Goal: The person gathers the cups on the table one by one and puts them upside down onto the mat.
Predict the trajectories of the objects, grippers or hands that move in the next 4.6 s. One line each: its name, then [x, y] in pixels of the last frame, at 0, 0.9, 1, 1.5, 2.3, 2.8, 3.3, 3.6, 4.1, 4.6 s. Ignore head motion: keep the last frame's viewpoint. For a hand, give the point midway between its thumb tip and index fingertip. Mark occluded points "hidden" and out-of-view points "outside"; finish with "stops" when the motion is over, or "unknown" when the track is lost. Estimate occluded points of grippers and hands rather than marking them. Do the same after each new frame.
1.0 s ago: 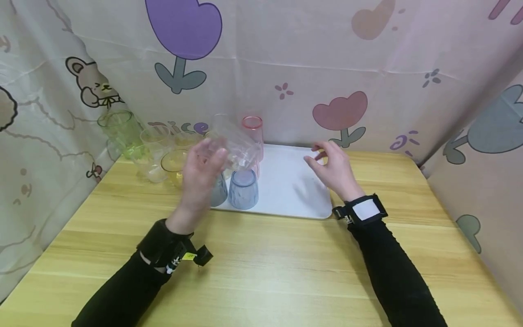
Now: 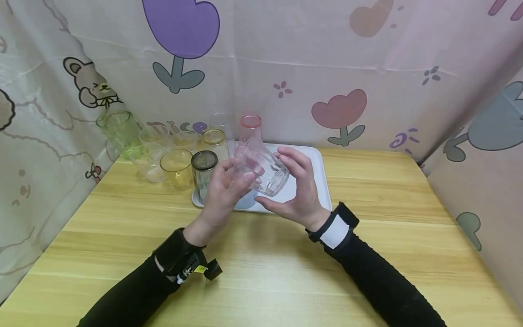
small clear glass: [263, 169] [281, 155] [284, 147] [292, 135] [278, 148] stops
left hand: [248, 168] [272, 188] [278, 195] [292, 212] [286, 216] [286, 217] [290, 206] [290, 184] [254, 149] [207, 131]
right hand: [272, 176] [295, 158] [300, 152] [302, 131] [282, 137] [278, 137] [284, 131] [292, 127] [310, 145] [322, 161]

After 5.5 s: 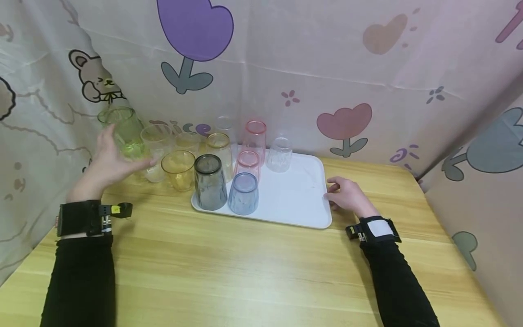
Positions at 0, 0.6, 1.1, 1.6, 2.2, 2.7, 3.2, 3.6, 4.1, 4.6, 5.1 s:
clear glass tumbler: [150, 167] [150, 164] [149, 164] [144, 162] [137, 144] [155, 131] [191, 125] [227, 143] [262, 167] [266, 173] [269, 177]
left hand: [132, 139] [139, 157] [147, 158] [141, 155] [126, 136] [146, 124] [186, 123] [222, 133] [258, 162] [263, 167] [266, 180]
right hand: [332, 189] [331, 191] [331, 191] [331, 191] [331, 192] [331, 192] [331, 192] [330, 191] [316, 165] [282, 185] [280, 188]

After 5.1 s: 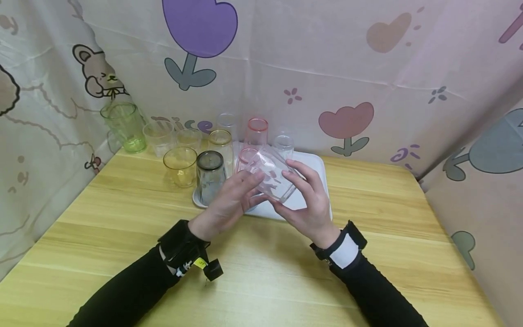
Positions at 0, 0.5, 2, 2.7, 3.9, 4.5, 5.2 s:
clear glass tumbler: [272, 174] [291, 153] [279, 171] stops
left hand: [269, 177] [280, 190] [281, 220] [282, 220] [257, 156] [201, 139] [172, 155]
right hand: [282, 184] [309, 158] [281, 157] [277, 160] [313, 143] [328, 159] [332, 177]

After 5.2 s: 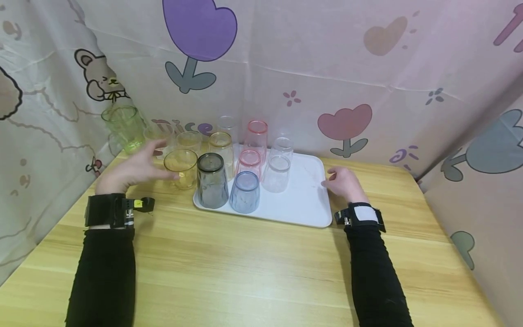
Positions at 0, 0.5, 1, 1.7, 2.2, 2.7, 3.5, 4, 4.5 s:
amber glass tumbler: [181, 169] [181, 169] [181, 169] [175, 163] [174, 141] [185, 125] [223, 124] [257, 147] [262, 153]
left hand: [172, 157] [177, 167] [181, 167] [176, 160] [167, 138] [176, 125] [221, 121] [250, 140] [257, 144]
right hand: [332, 178] [331, 183] [331, 183] [331, 183] [331, 183] [329, 180] [306, 138] [272, 157] [267, 161]

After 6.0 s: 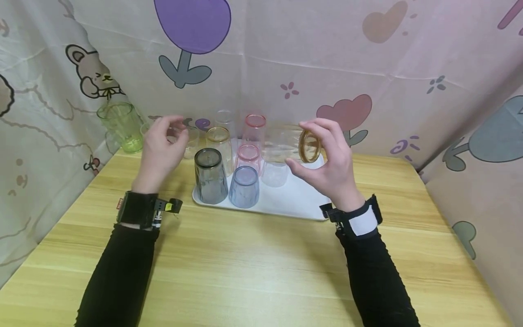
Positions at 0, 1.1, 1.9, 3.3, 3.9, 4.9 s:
amber glass tumbler: [293, 144] [283, 186] [277, 191] stops
left hand: [185, 123] [199, 171] [200, 173] [173, 135] [104, 115] [114, 117]
right hand: [300, 140] [281, 178] [275, 185] [285, 156] [327, 151] [332, 178]

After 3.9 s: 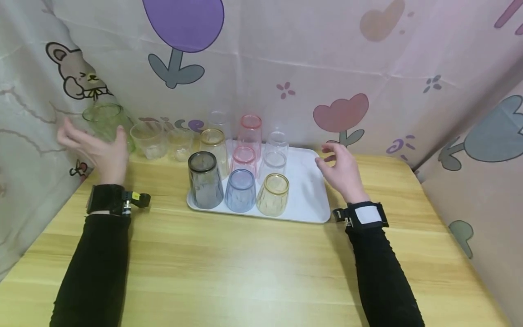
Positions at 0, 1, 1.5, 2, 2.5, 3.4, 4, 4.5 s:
tall green glass: [110, 126] [112, 127] [107, 126] [90, 110] [113, 104] [194, 114] [230, 130] [249, 147]
left hand: [89, 117] [101, 119] [95, 117] [69, 102] [89, 98] [175, 106] [214, 120] [236, 128]
right hand: [325, 153] [329, 179] [330, 179] [330, 179] [330, 179] [327, 150] [281, 150] [268, 162]

